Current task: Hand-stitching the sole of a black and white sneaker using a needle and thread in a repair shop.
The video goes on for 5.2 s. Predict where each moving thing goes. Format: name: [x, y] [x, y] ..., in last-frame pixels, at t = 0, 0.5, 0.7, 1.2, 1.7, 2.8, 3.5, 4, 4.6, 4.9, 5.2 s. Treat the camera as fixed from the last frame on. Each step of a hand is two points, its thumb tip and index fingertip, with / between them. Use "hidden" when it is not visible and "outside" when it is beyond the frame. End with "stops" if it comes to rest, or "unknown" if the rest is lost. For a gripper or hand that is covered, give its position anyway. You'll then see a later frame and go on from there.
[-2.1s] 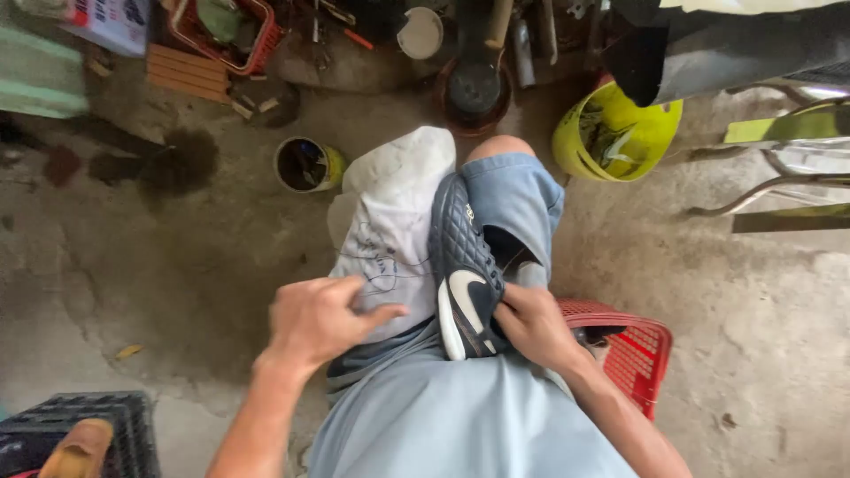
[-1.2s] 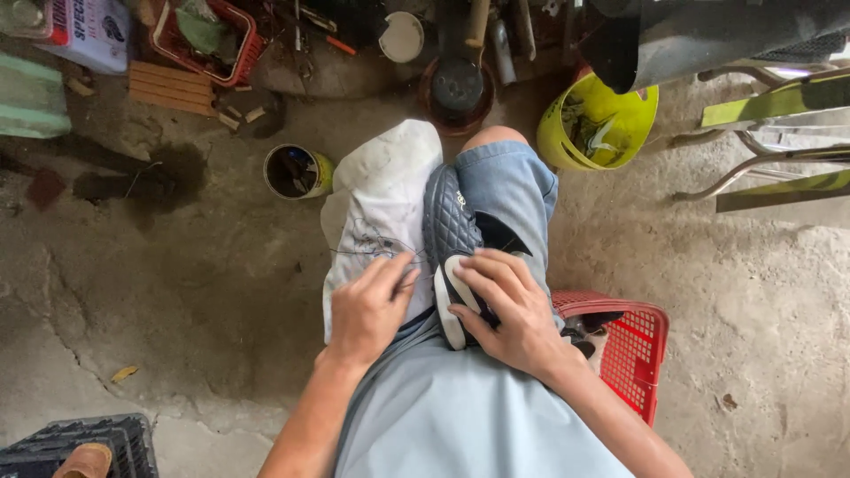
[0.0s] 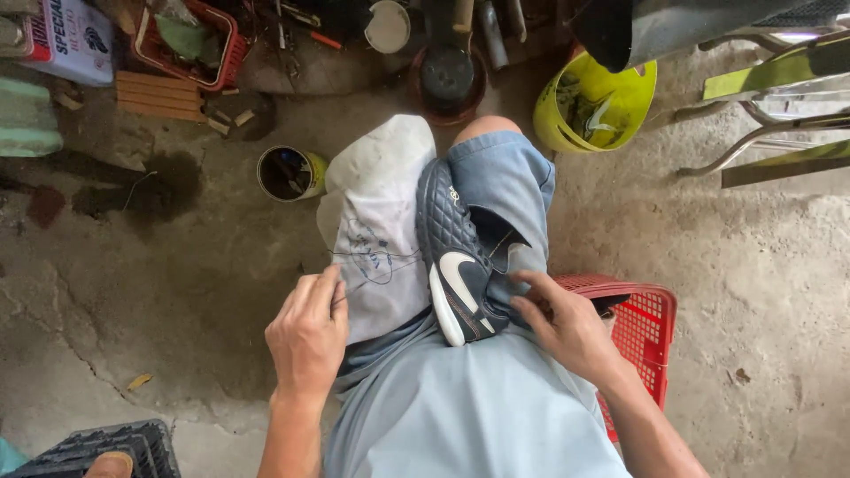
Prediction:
stitching awl: hidden hidden hidden [422, 274] [316, 330] [404, 293] [432, 310] [383, 277] [410, 289] [411, 285] [411, 280]
black thread: [376, 263] [380, 259] [387, 257] [352, 258] [364, 263] [359, 259] [361, 267] [370, 260] stops
left hand: [334, 284]/[338, 273] [349, 265]/[343, 234] [361, 254]/[367, 220] [405, 253]/[426, 231] [358, 330]/[353, 329] [412, 276]/[408, 252] [427, 272]/[436, 263] [392, 282]/[388, 263] [393, 319]/[405, 291] [393, 313]/[406, 285] [391, 312]/[407, 283]
right hand: [517, 303]/[513, 282] [551, 291]/[538, 311] [557, 261]/[549, 292] [591, 284]/[583, 276] [505, 297]/[504, 273] [549, 294]/[517, 296] [519, 315]/[548, 340] [483, 295]/[483, 280] [447, 281]/[462, 284] [446, 279]/[465, 287] [444, 277]/[469, 288]

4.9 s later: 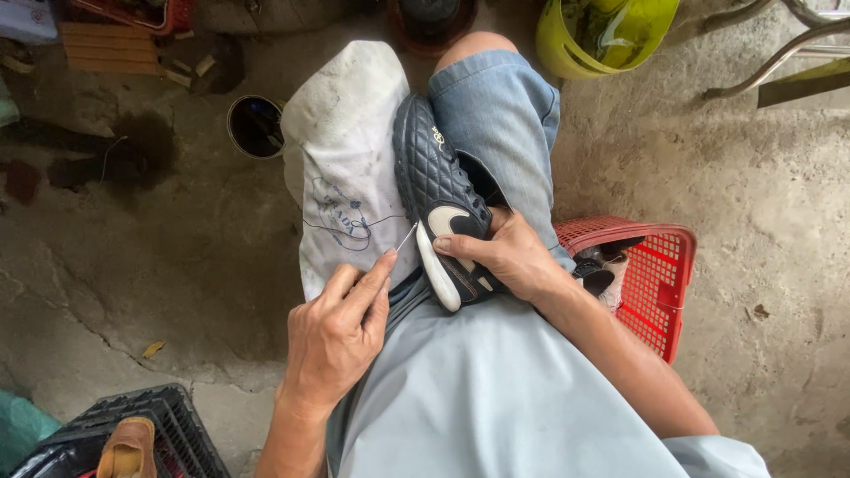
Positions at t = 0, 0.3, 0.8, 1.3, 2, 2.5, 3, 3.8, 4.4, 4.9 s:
black and white sneaker: [442, 202] [441, 202] [439, 205] [429, 203] [426, 214] [426, 214] [430, 221] [417, 213] [415, 212] [422, 209]
stitching awl: [397, 250] [397, 245] [405, 232] [410, 227] [392, 230] [392, 233] [389, 230] [377, 222] [382, 222] [386, 220]
black thread: [351, 230] [351, 230] [351, 230] [351, 230] [351, 230] [415, 214] [478, 199] [460, 201] [472, 176] [480, 170]
left hand: [380, 282]/[391, 251] [377, 281]/[392, 249] [378, 271]/[401, 230] [393, 266]/[410, 224] [353, 253]/[384, 226] [361, 258]/[384, 226] [374, 248]/[385, 221] [362, 239]/[374, 220] [374, 236]/[379, 223] [379, 230]/[377, 227]
right hand: [437, 241]/[459, 249] [435, 239]/[463, 249] [436, 247]/[469, 261] [435, 237]/[448, 251] [563, 242]/[540, 248] [505, 266]/[499, 264] [483, 269]/[476, 274] [443, 261]/[435, 266] [444, 235]/[431, 235] [438, 227]/[424, 223]

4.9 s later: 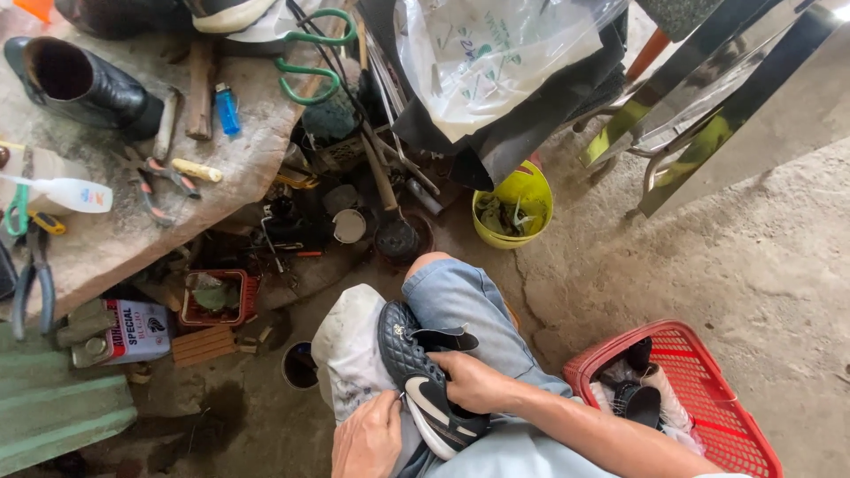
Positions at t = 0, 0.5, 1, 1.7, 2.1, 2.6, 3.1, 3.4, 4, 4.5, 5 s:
black and white sneaker: [422, 377] [418, 368] [422, 366] [424, 364] [424, 364] [427, 366] [425, 367] [423, 365] [429, 363] [429, 363] [437, 362]
stitching awl: [400, 396] [397, 398] [396, 397] [366, 446] [354, 455] [407, 444] [368, 439] [357, 427] [400, 418] hidden hidden
black thread: [457, 333] [410, 360] [359, 389] [359, 399] [365, 405] [352, 403] [343, 395] [358, 389] [363, 385] [388, 420] [432, 438]
left hand: [396, 406]/[395, 405] [413, 405]/[385, 418] [407, 403]/[385, 417] [402, 433]/[379, 454] [390, 430]/[369, 415] [420, 427]/[404, 459] [386, 415]/[383, 431] [381, 397]/[377, 407] [388, 399]/[395, 379] outside [356, 405]/[362, 409]
right hand: [432, 385]/[422, 386] [449, 378]/[422, 367] [438, 376]/[422, 367] [528, 381]/[513, 387] [484, 392]/[468, 384] [429, 415]/[450, 370] [438, 401]/[443, 393] [469, 387]/[464, 381] [504, 396]/[527, 404] [534, 358]/[537, 331] [484, 386]/[472, 377]

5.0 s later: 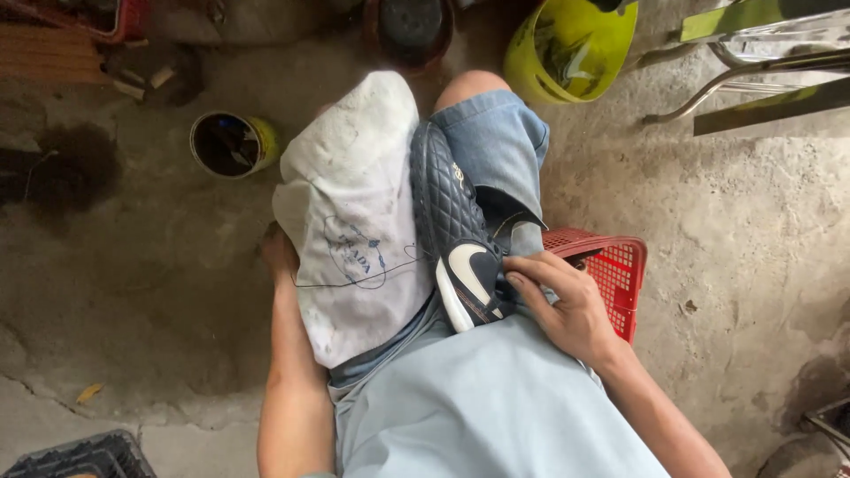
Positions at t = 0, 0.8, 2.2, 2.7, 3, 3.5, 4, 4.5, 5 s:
black and white sneaker: [456, 230] [426, 232] [440, 231] [440, 231] [437, 233] [446, 228] [433, 221] [426, 214] [422, 214]
stitching awl: hidden [293, 331] [417, 315] [334, 321] [344, 278] [395, 307] [403, 283] [404, 273] [402, 262]
black thread: [365, 274] [353, 268] [363, 260] [369, 253] [370, 245] stops
left hand: [282, 217]/[286, 222] [312, 284]/[309, 270] [419, 271]/[428, 258] [351, 284]/[322, 258] [361, 285]/[351, 268] [396, 325]/[399, 300] [391, 313]/[402, 285] [387, 307]/[401, 277] [378, 304]/[398, 261]
right hand: [509, 276]/[498, 262] [455, 264]/[451, 269] [528, 273]/[519, 283] [583, 254]/[588, 243] [455, 288]/[483, 296] [474, 279]/[466, 259] [446, 286]/[466, 279] [436, 279]/[451, 278] [435, 278]/[431, 272]

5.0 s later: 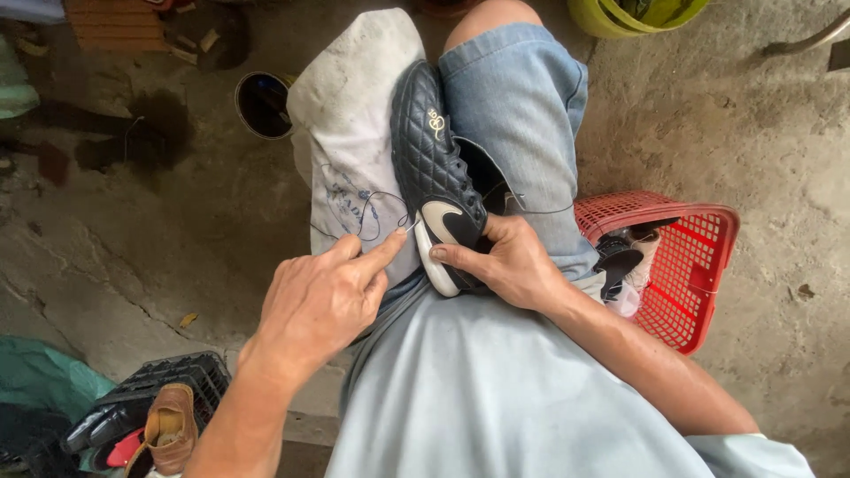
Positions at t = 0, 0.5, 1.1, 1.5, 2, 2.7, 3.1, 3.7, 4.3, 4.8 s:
black and white sneaker: [438, 179] [439, 172] [438, 184] [436, 196] [436, 201] [440, 190] [440, 190] [443, 190] stops
stitching awl: [404, 232] [416, 220] [399, 227] [399, 232] [396, 234] [408, 228] [408, 222] [398, 232] [348, 270] [347, 262]
black thread: [364, 218] [364, 218] [364, 218] [372, 212] [370, 215] [372, 201] [373, 199] [370, 203] [354, 223] [364, 218]
left hand: [376, 275]/[401, 231] [386, 253]/[413, 222] [388, 242]/[387, 242] [381, 246]/[394, 237] [378, 247]/[394, 238] [404, 240]/[405, 238] [404, 233]/[406, 233] [410, 246]/[378, 247] [390, 276]/[347, 283] [366, 242]/[372, 236]
right hand: [437, 251]/[437, 244] [442, 243]/[475, 255] [469, 237]/[460, 225] [484, 260]/[480, 253] [491, 259]/[487, 253] [471, 225]/[455, 217] [455, 219]/[443, 211] [478, 237]/[461, 237] [620, 258]/[597, 242] [501, 272]/[491, 252]

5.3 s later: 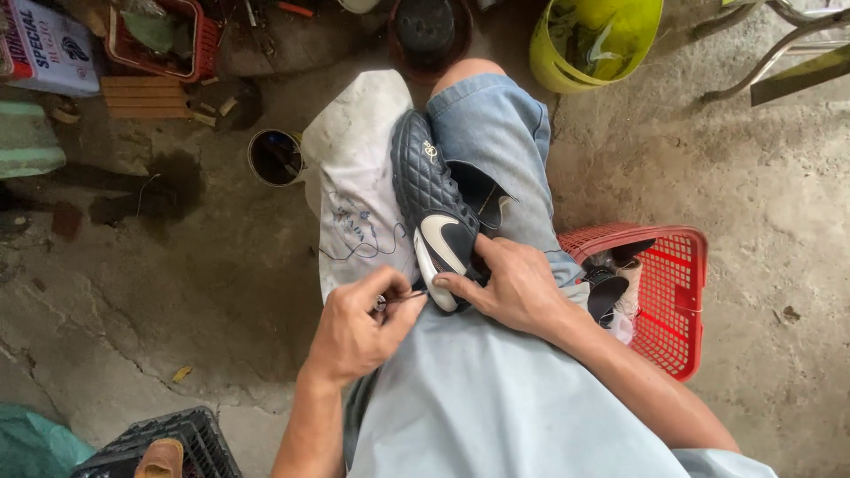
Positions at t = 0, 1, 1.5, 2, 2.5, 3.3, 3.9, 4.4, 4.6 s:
black and white sneaker: [437, 211] [440, 212] [441, 215] [434, 208] [437, 206] [430, 209] [421, 179] stops
stitching awl: [388, 304] [341, 303] [382, 296] [421, 289] [435, 304] [386, 271] [386, 246] [391, 240] [391, 239]
left hand: [423, 298]/[407, 304] [372, 301]/[367, 308] [233, 284]/[220, 271] [413, 260]/[417, 246] [411, 276]/[416, 253] [386, 296]/[384, 266] [375, 276]/[388, 250] stops
right hand: [442, 277]/[480, 266] [491, 250]/[510, 260] [608, 272]/[612, 297] [485, 262]/[462, 241] [501, 271]/[487, 271] [436, 282]/[474, 272] [425, 252]/[432, 243] [427, 245]/[429, 238] [426, 243]/[427, 235]

